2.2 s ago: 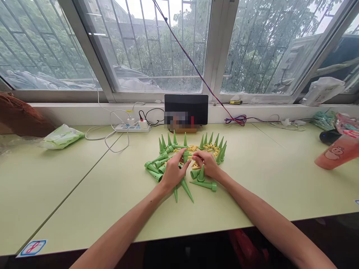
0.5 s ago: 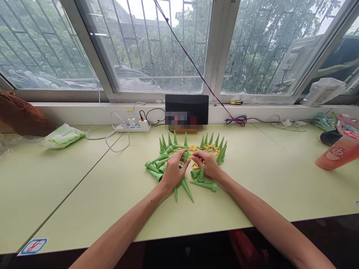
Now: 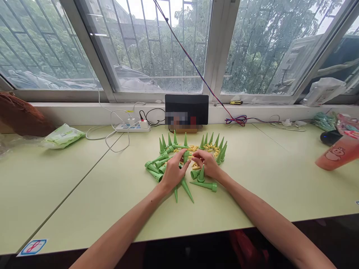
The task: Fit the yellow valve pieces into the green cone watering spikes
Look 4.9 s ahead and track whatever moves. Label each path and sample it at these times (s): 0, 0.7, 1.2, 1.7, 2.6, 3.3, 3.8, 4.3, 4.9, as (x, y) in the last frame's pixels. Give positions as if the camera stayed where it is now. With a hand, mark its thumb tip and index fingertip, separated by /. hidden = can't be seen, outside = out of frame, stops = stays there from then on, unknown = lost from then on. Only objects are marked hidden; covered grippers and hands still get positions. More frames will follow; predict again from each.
green cone watering spike: (186, 157) (187, 157) (186, 158) (186, 157) (185, 155) (179, 155) (203, 144) (213, 138) (210, 138)
left hand: (190, 161)/(188, 150) (190, 161)/(189, 151) (190, 161)/(190, 151) (190, 161)/(188, 147) (186, 157)/(188, 153) (180, 156)/(183, 155) (185, 157)/(188, 156) (205, 157)/(206, 158) (213, 162)/(212, 157)
right hand: (193, 158)/(193, 159) (193, 156)/(194, 161) (194, 156)/(195, 162) (194, 155)/(196, 162) (197, 150)/(196, 155) (179, 154)/(181, 157) (205, 138)/(205, 141) (216, 129)/(217, 132) (213, 129)/(214, 133)

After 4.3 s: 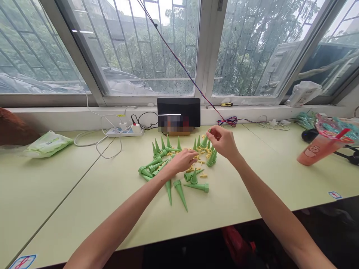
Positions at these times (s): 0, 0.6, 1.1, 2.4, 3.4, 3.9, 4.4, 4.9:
green cone watering spike: (205, 142) (202, 142) (200, 143) (203, 142) (198, 144) (196, 146) (194, 149) (195, 150)
left hand: (198, 159)/(199, 161) (206, 164)/(206, 159) (201, 161)/(198, 166) (193, 150)/(194, 148) (194, 151)/(195, 148) (188, 153)/(188, 151) (178, 162)/(180, 165) (177, 167)/(179, 170)
right hand: (207, 133)/(208, 136) (204, 134)/(205, 137) (201, 135)/(202, 137) (204, 131)/(204, 134) (199, 134)/(200, 137) (197, 137)/(198, 140) (196, 139)/(198, 143) (197, 140)/(200, 145)

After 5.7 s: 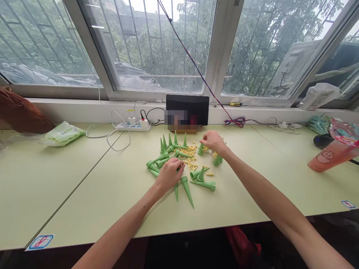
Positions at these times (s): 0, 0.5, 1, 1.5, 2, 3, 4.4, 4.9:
left hand: (183, 164)/(184, 168) (183, 165)/(185, 168) (184, 165)/(185, 169) (183, 165)/(185, 169) (183, 166)/(185, 170) (179, 162)/(178, 167) (192, 185)/(187, 177) (191, 179)/(187, 174)
right hand: (201, 141)/(204, 143) (203, 141)/(204, 144) (199, 135)/(201, 136) (188, 152)/(189, 149) (186, 152)/(188, 148) (194, 160)/(190, 162) (205, 156)/(197, 158) (189, 165)/(191, 171)

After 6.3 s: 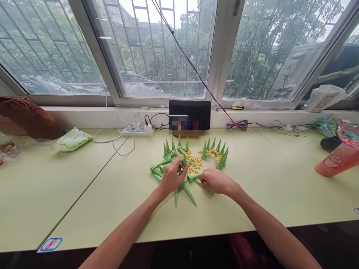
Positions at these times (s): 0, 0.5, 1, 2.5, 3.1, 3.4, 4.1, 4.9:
green cone watering spike: (205, 187) (191, 179) (188, 177) stops
left hand: (186, 166)/(184, 166) (184, 164)/(183, 163) (184, 162)/(182, 163) (188, 163)/(188, 163) (187, 164)/(188, 163) (187, 164)/(190, 161) (188, 166)/(192, 163) (186, 163)/(186, 162)
right hand: (205, 186)/(207, 188) (191, 177)/(189, 182) (208, 177)/(206, 178) (196, 164)/(192, 163) (195, 164)/(192, 162) (195, 164)/(193, 162) (195, 164)/(194, 166) (191, 168)/(189, 165)

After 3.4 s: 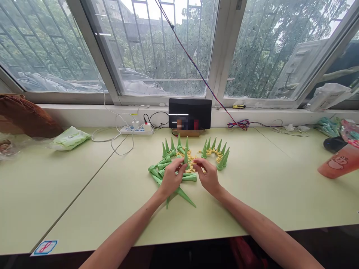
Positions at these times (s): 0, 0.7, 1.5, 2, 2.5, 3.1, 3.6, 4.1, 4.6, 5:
green cone watering spike: (186, 158) (188, 160) (185, 158) (189, 158) (191, 162) (189, 161) (186, 166) (190, 169) (189, 168) (191, 163)
left hand: (187, 165)/(190, 161) (187, 166)/(192, 164) (186, 164)/(186, 162) (187, 166)/(189, 163) (188, 166)/(192, 163) (186, 165)/(188, 162) (184, 163)/(183, 174) (189, 168)/(189, 170) (189, 169)/(191, 168) (187, 165)/(189, 164)
right hand: (195, 164)/(193, 163) (195, 165)/(194, 166) (191, 168)/(189, 165) (192, 167)/(191, 171) (193, 165)/(193, 171) (195, 164)/(194, 167) (195, 166)/(192, 168) (196, 164)/(195, 167) (196, 165)/(196, 167) (199, 163)/(198, 165)

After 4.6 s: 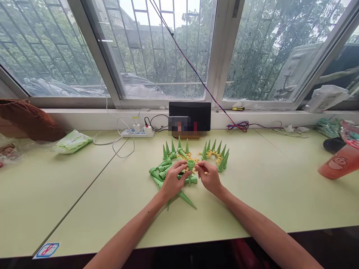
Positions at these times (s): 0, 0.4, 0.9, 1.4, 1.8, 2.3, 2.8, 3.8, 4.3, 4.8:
left hand: (190, 171)/(192, 170) (188, 167)/(190, 166) (181, 164)/(184, 180) (180, 163)/(186, 182) (182, 164)/(185, 181) (188, 170)/(191, 177) (192, 175)/(199, 166) (187, 167)/(188, 179) (192, 171)/(189, 176) (191, 172)/(194, 164)
right hand: (197, 166)/(197, 169) (200, 165)/(198, 167) (195, 171)/(191, 173) (196, 172)/(190, 174) (195, 171)/(191, 174) (196, 168)/(195, 171) (198, 166)/(197, 171) stops

